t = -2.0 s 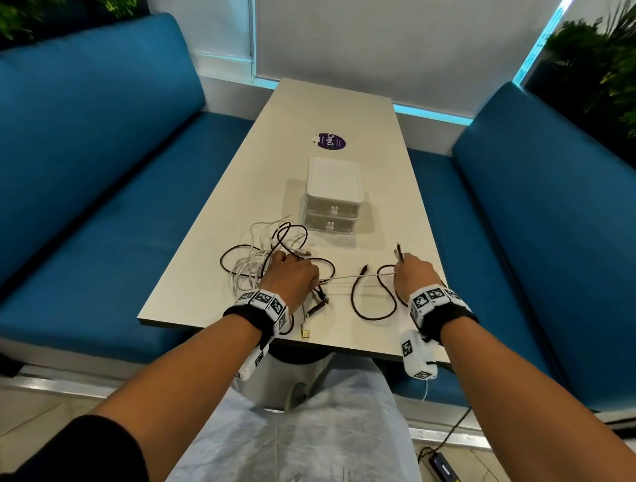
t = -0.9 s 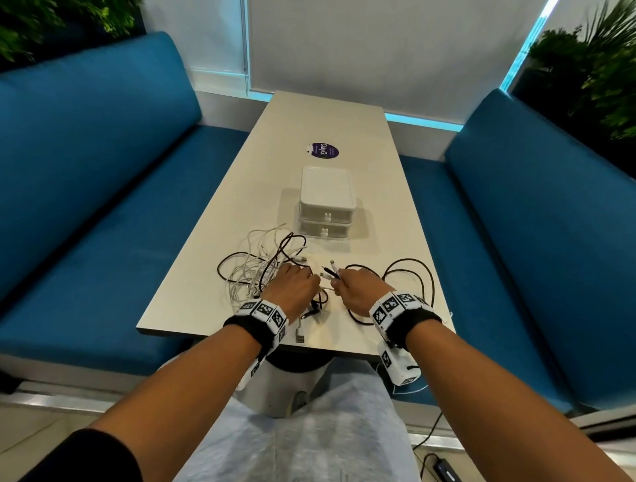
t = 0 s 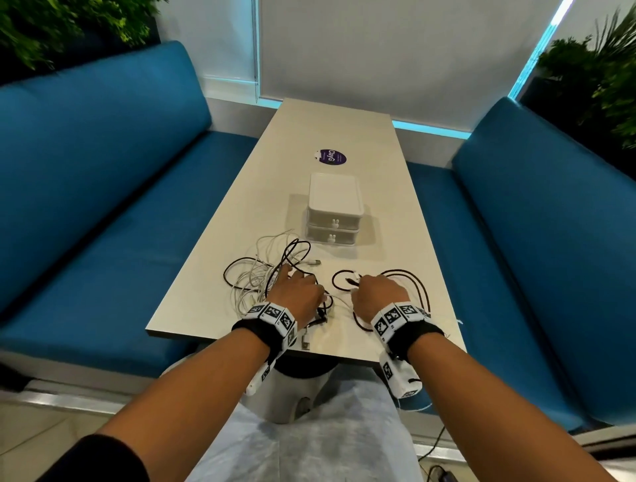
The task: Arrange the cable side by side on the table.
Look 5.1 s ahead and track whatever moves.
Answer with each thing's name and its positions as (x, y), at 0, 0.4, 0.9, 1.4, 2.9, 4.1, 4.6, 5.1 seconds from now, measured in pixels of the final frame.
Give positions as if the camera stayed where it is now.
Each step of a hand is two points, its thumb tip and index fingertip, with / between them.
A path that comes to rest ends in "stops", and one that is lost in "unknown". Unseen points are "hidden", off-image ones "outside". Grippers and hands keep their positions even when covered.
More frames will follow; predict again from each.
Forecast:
bunch of black and white cables: (378, 286) (381, 287) (389, 287) (387, 290) (384, 287) (375, 289) (397, 281) (385, 283)
left hand: (319, 296)/(317, 295) (322, 296)/(321, 293) (312, 295)/(306, 298) (310, 294)/(313, 298) (307, 294)/(305, 294) (316, 291)/(311, 297) (304, 293)/(302, 294) (308, 295)/(306, 296)
right hand: (355, 288)/(363, 291) (332, 287)/(340, 294) (381, 286)/(384, 288) (358, 290)/(368, 303) (378, 287)/(380, 290) (330, 305)/(334, 303) (388, 291)/(391, 291) (353, 280)/(360, 283)

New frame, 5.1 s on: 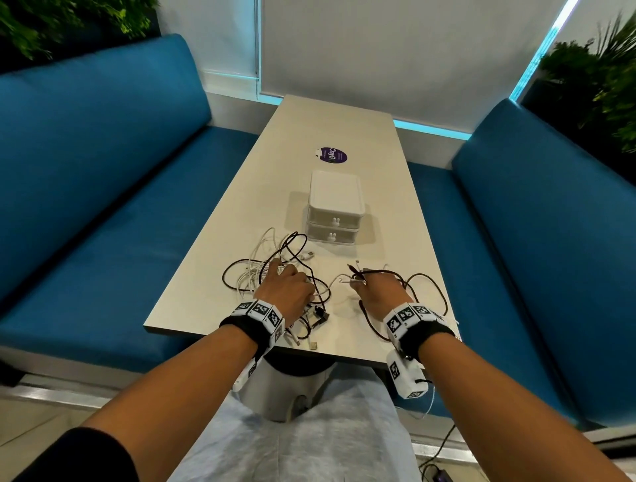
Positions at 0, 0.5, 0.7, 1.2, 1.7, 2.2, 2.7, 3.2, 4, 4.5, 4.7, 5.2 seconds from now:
bunch of black and white cables: (386, 282) (390, 290) (393, 288) (388, 285) (380, 295) (374, 280) (369, 280) (377, 281) (365, 280) (367, 283) (366, 282) (400, 283)
left hand: (308, 294)/(306, 295) (303, 291)/(296, 289) (305, 290)/(300, 291) (304, 290)/(299, 292) (302, 292)/(301, 292) (306, 291)/(304, 294) (308, 291)/(303, 294) (305, 288)/(304, 291) (310, 292)/(306, 293) (309, 290)/(310, 291) (310, 288)/(309, 288) (300, 287)/(302, 277)
right hand: (354, 279)/(360, 282) (399, 289)/(396, 295) (404, 290)/(407, 296) (403, 283)/(402, 283) (362, 309)/(367, 307) (339, 285)/(340, 285) (333, 285)/(338, 284) (369, 280)/(369, 277) (347, 282)/(345, 283) (329, 287)/(328, 288) (334, 286)/(336, 288) (419, 282)/(415, 286)

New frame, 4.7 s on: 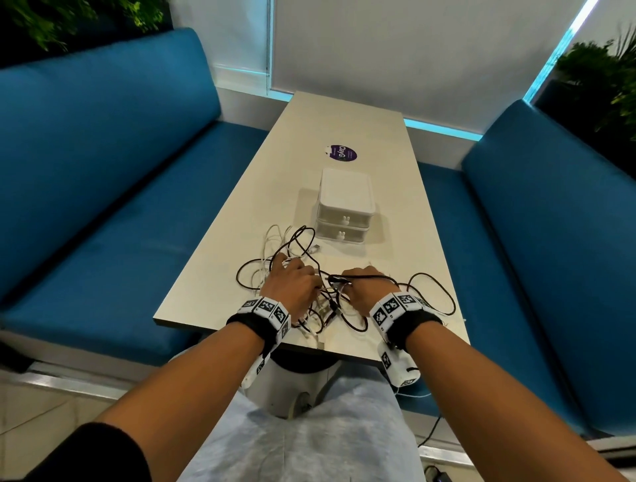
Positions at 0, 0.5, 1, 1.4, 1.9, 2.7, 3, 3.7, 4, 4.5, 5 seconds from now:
bunch of black and white cables: (376, 282) (410, 284) (395, 286) (385, 288) (385, 287) (385, 277) (381, 276) (383, 268) (382, 280) (418, 300) (411, 283)
left hand: (319, 286)/(318, 286) (309, 285)/(311, 274) (327, 289)/(336, 277) (347, 288)/(384, 274) (351, 280)/(377, 267) (372, 291)/(363, 294) (350, 273)/(344, 265) (359, 299)/(375, 284) (376, 340)/(398, 323) (325, 285)/(335, 275) (320, 293)/(328, 288)
right hand: (342, 285)/(344, 287) (428, 284)/(424, 287) (394, 293)/(409, 297) (372, 296)/(376, 299) (376, 290)/(382, 296) (386, 279)/(381, 273) (390, 273)/(389, 252) (389, 248)/(385, 261) (363, 291)/(363, 297) (435, 303)/(432, 305) (399, 270)/(399, 278)

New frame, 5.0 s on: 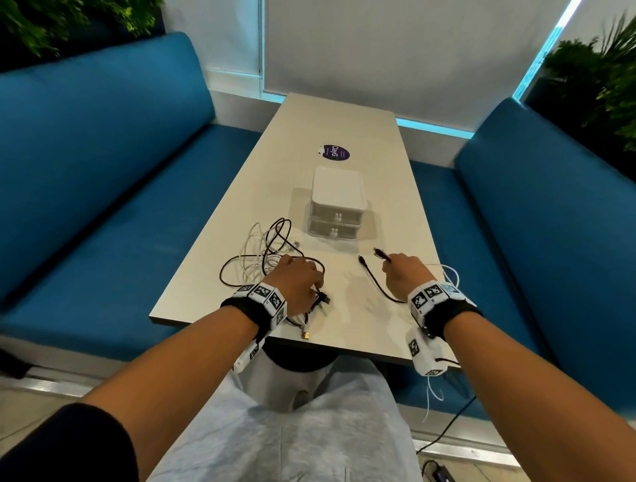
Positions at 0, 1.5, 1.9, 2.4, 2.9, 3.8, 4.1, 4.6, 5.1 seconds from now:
left hand: (313, 289)/(321, 283) (320, 270)/(321, 271) (320, 273)/(321, 282) (330, 276)/(328, 283) (321, 284)/(317, 291) (334, 292)/(328, 290) (327, 291)/(320, 289) stops
right hand: (390, 265)/(391, 272) (333, 265)/(334, 277) (340, 262)/(342, 274) (336, 269)/(337, 283) (382, 269)/(384, 276) (333, 273)/(336, 279) (345, 275)/(347, 283) (365, 270)/(366, 270) (338, 287)/(338, 293)

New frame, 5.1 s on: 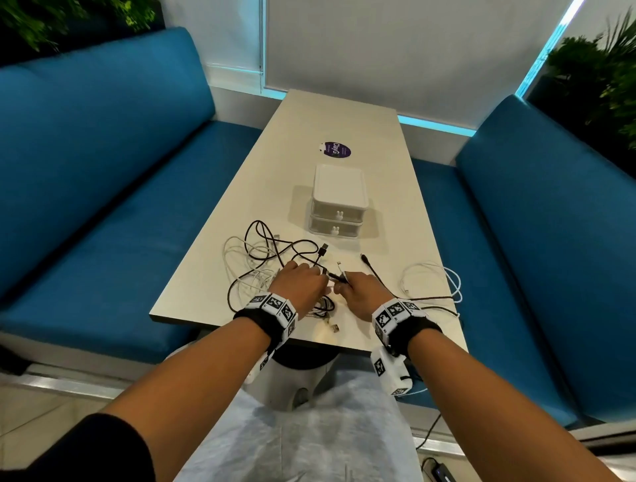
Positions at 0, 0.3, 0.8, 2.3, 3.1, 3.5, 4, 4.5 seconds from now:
bunch of black and white cables: (402, 283) (413, 279) (412, 279) (405, 284) (416, 275) (406, 281) stops
left hand: (327, 286)/(318, 285) (319, 284)/(311, 280) (313, 288)/(314, 285) (325, 283)/(318, 285) (320, 284)/(313, 283) (319, 286)/(317, 286) (330, 287)/(321, 288) (330, 288)/(325, 287)
right hand: (340, 285)/(339, 291) (382, 281)/(384, 285) (377, 268)/(382, 274) (341, 276)/(345, 282) (393, 281)/(391, 284) (361, 274)/(366, 276) (344, 281)/(349, 286) (354, 279)/(355, 282)

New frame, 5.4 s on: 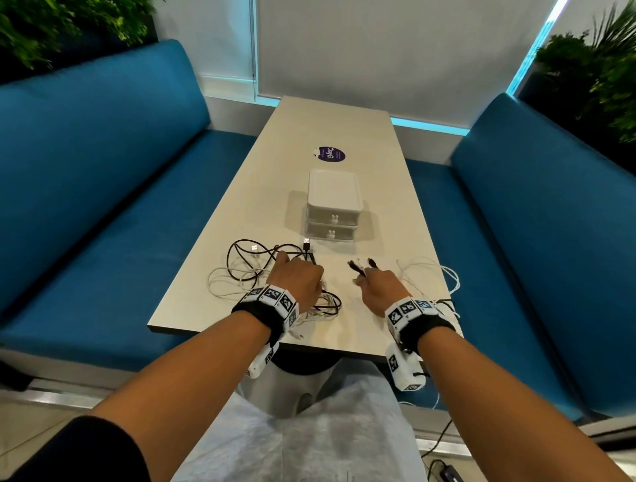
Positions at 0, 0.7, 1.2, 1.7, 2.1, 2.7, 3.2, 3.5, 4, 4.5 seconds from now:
left hand: (316, 279)/(309, 286) (314, 292)/(316, 290) (317, 284)/(333, 260) (337, 278)/(334, 282) (348, 278)/(348, 279) (344, 282)/(345, 289) (325, 290)/(327, 289) (328, 299)/(329, 296) (334, 303)/(341, 292) (318, 301)/(319, 301)
right hand: (361, 277)/(364, 283) (327, 282)/(333, 285) (357, 263)/(358, 268) (359, 266)/(360, 270) (353, 266)/(356, 277) (350, 264)/(354, 283) (387, 275)/(387, 279) (364, 263)/(360, 276) (336, 272)/(338, 291) (383, 286)/(387, 289)

